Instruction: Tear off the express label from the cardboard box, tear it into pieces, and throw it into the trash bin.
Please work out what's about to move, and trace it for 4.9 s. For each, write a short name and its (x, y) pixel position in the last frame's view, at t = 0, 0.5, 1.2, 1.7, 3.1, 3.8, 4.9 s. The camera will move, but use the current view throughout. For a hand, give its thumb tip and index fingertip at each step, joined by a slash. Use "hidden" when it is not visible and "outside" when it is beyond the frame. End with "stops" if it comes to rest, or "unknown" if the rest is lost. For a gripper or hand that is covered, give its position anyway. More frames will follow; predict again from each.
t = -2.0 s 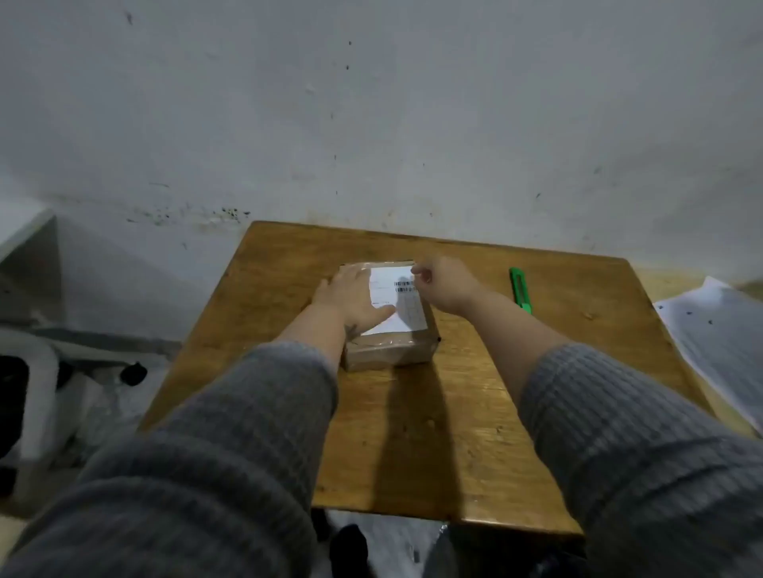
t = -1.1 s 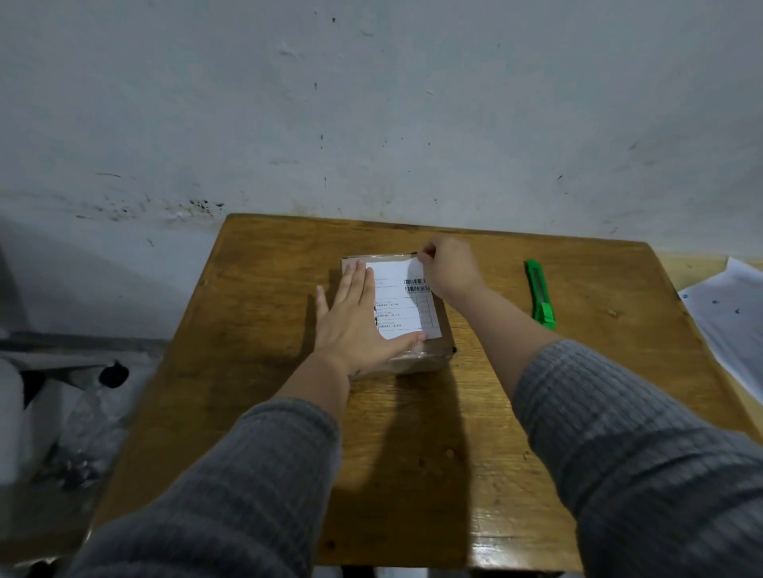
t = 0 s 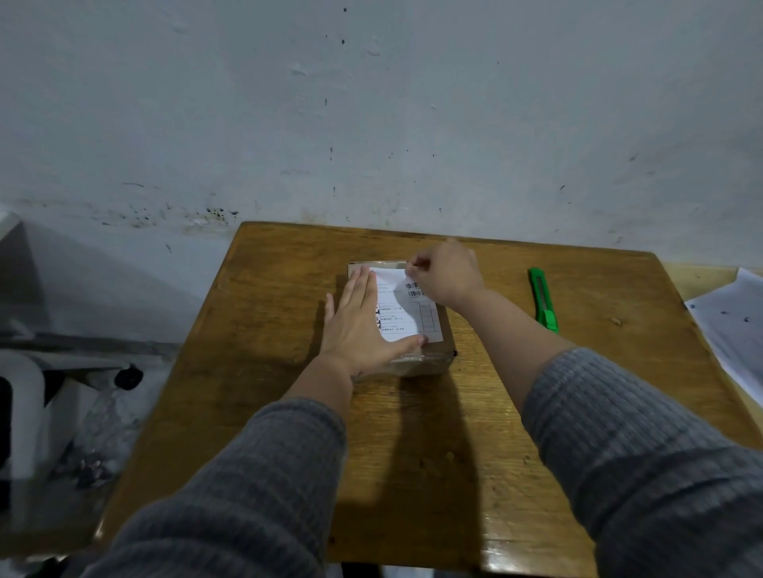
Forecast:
brown cardboard box: (401, 319) (408, 324) (407, 325) (415, 340) (406, 331) stops
white express label: (408, 306) (414, 311) (413, 311) (438, 291) outside outside outside
left hand: (425, 337)/(372, 265) (429, 344)/(380, 266) (428, 359)/(373, 285) (432, 298)/(400, 240) outside outside outside
right hand: (409, 261)/(406, 267) (429, 272)/(424, 275) (427, 271)/(423, 275) (463, 247)/(461, 248) outside outside outside

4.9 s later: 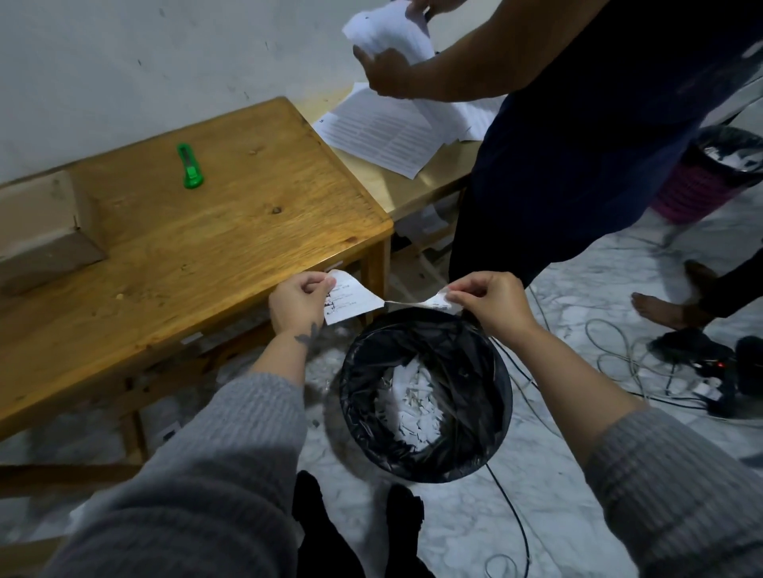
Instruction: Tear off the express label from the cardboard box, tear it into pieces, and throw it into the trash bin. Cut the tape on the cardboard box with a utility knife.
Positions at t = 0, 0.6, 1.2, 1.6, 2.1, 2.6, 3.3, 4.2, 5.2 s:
white express label: (364, 299) (410, 304) (405, 303) (385, 297) (392, 294) (404, 309) (400, 322) hidden hidden
left hand: (332, 277)/(333, 278) (394, 290)/(387, 287) (394, 301)/(396, 290) (381, 287)/(384, 278) (381, 275)/(360, 246) (414, 286)/(406, 292) (402, 298)/(402, 299) (426, 350)/(416, 343) (181, 219)/(186, 216)
right hand: (446, 294)/(445, 292) (428, 277)/(425, 274) (418, 269)/(417, 266) (383, 290)/(388, 289) (396, 288)/(400, 295) (406, 286)/(411, 295) (409, 307)/(410, 312) (440, 361)/(438, 346) (217, 220)/(218, 218)

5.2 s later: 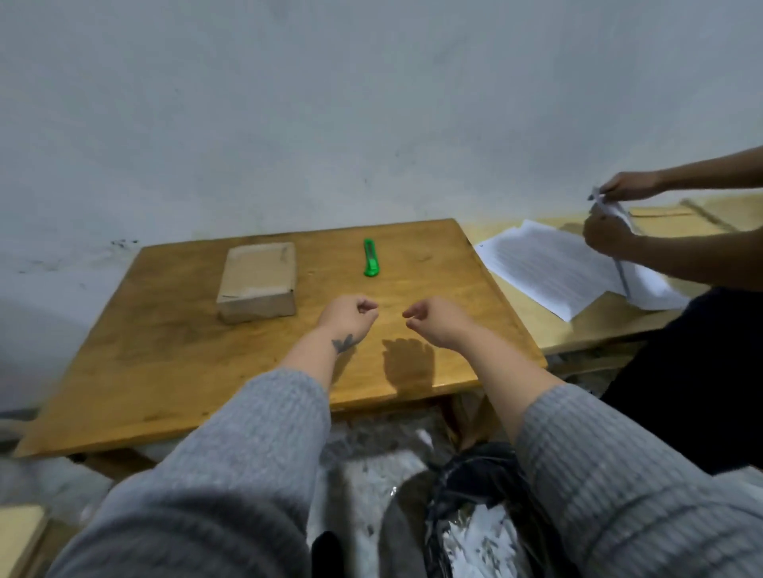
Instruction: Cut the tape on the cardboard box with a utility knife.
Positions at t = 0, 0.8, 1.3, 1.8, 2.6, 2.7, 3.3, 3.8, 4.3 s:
brown cardboard box: (258, 281) (276, 315) (284, 316) (291, 312) stops
green utility knife: (371, 257) (367, 250) (297, 227) (263, 226) (268, 229) (287, 229) (263, 230) (260, 232) (267, 233)
left hand: (377, 310)/(377, 307) (273, 265)/(254, 247) (272, 265)/(248, 252) (270, 261)/(238, 246) stops
right hand: (406, 320)/(403, 316) (362, 260)/(374, 249) (300, 233)/(298, 223) (274, 224)/(270, 227) (281, 223)/(271, 219) (295, 223)/(286, 220) (273, 228)/(264, 222) (270, 227)/(258, 223) (277, 227)/(267, 224)

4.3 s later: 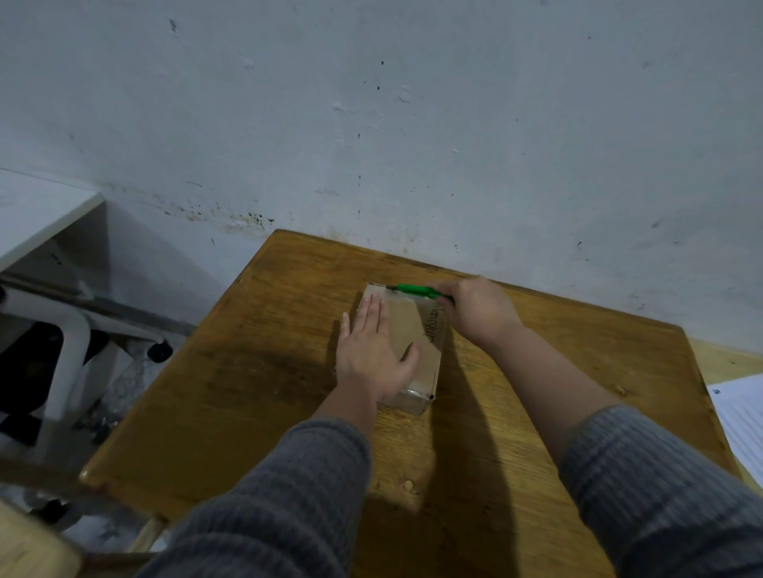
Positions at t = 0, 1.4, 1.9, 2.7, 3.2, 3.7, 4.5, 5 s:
brown cardboard box: (402, 347) (402, 347) (401, 343) (394, 345) (395, 346) (398, 346) (419, 327) (422, 322)
green utility knife: (423, 292) (473, 306) (462, 336) (385, 376) (410, 380) (457, 394) (569, 377) (575, 365)
left hand: (416, 338)/(380, 293) (422, 339)/(381, 293) (403, 361)/(383, 304) (374, 386)/(371, 316) (377, 382)/(371, 313) (395, 391)/(395, 320) (448, 365)/(431, 304) (446, 362)/(429, 303)
right hand: (441, 291)/(427, 277) (491, 311)/(483, 292) (487, 356)/(469, 320) (420, 393)/(397, 359) (450, 388)/(421, 355) (496, 393)/(459, 367) (566, 386)/(584, 354) (572, 374)/(590, 365)

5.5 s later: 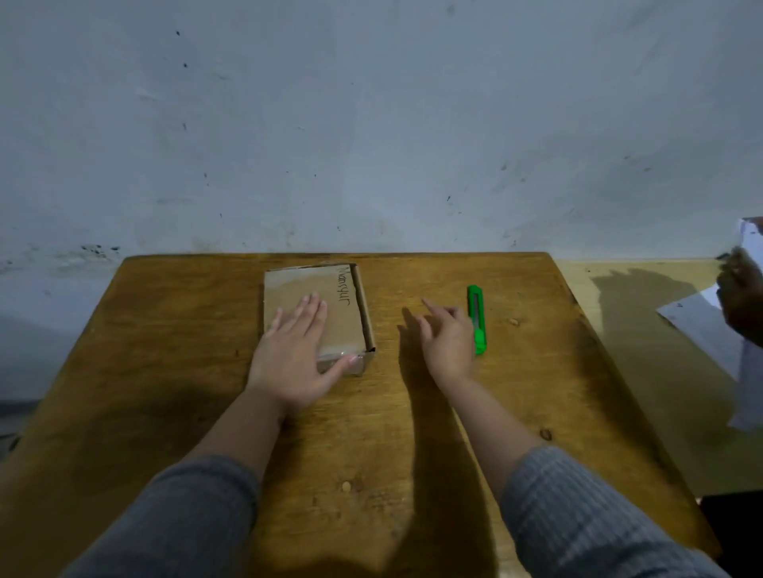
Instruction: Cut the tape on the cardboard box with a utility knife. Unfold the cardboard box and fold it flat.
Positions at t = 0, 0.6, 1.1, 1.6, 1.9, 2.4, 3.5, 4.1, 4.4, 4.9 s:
brown cardboard box: (318, 321) (314, 328) (286, 331) (283, 333) (302, 331) (300, 329) (350, 381) (354, 453) (353, 458) (356, 440)
left hand: (354, 350)/(324, 295) (328, 352)/(305, 301) (297, 357)/(276, 306) (299, 357)/(277, 305) (298, 357)/(276, 306) (300, 356)/(277, 307) (294, 381)/(270, 338) (282, 436)/(276, 387) (280, 435)/(277, 389) (280, 420)/(276, 375)
right hand: (420, 317)/(425, 297) (381, 349)/(381, 328) (333, 337)/(336, 314) (339, 338)/(335, 318) (381, 345)/(390, 312) (355, 309)/(371, 271) (440, 384)/(441, 359) (437, 478)/(441, 430) (415, 450)/(410, 419) (422, 405)/(419, 378)

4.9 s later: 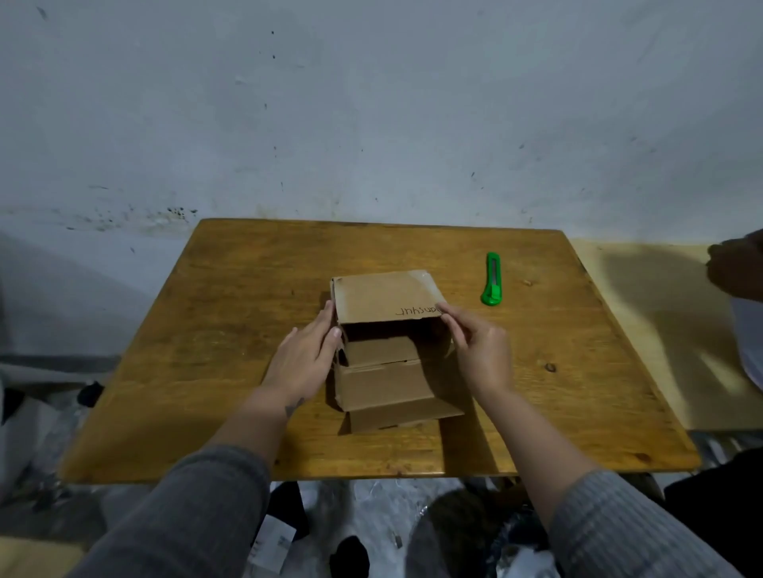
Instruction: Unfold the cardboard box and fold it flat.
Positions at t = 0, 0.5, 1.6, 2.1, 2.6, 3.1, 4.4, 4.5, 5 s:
brown cardboard box: (392, 346) (401, 346) (402, 337) (395, 317) (388, 309) (393, 310) (376, 329) (374, 330) (383, 334)
left hand: (334, 326)/(330, 296) (356, 335)/(341, 298) (349, 334)/(343, 296) (328, 333)/(322, 300) (342, 316)/(312, 288) (346, 321)/(310, 293) (315, 314)/(279, 289) (340, 303)/(307, 274) (357, 327)/(323, 293)
right hand: (446, 319)/(444, 300) (456, 329)/(459, 308) (444, 279)/(458, 245) (436, 243)/(441, 215) (413, 252)/(437, 211) (386, 320)/(406, 282) (372, 341)/(389, 309) (387, 323)/(403, 293) (440, 301)/(461, 282)

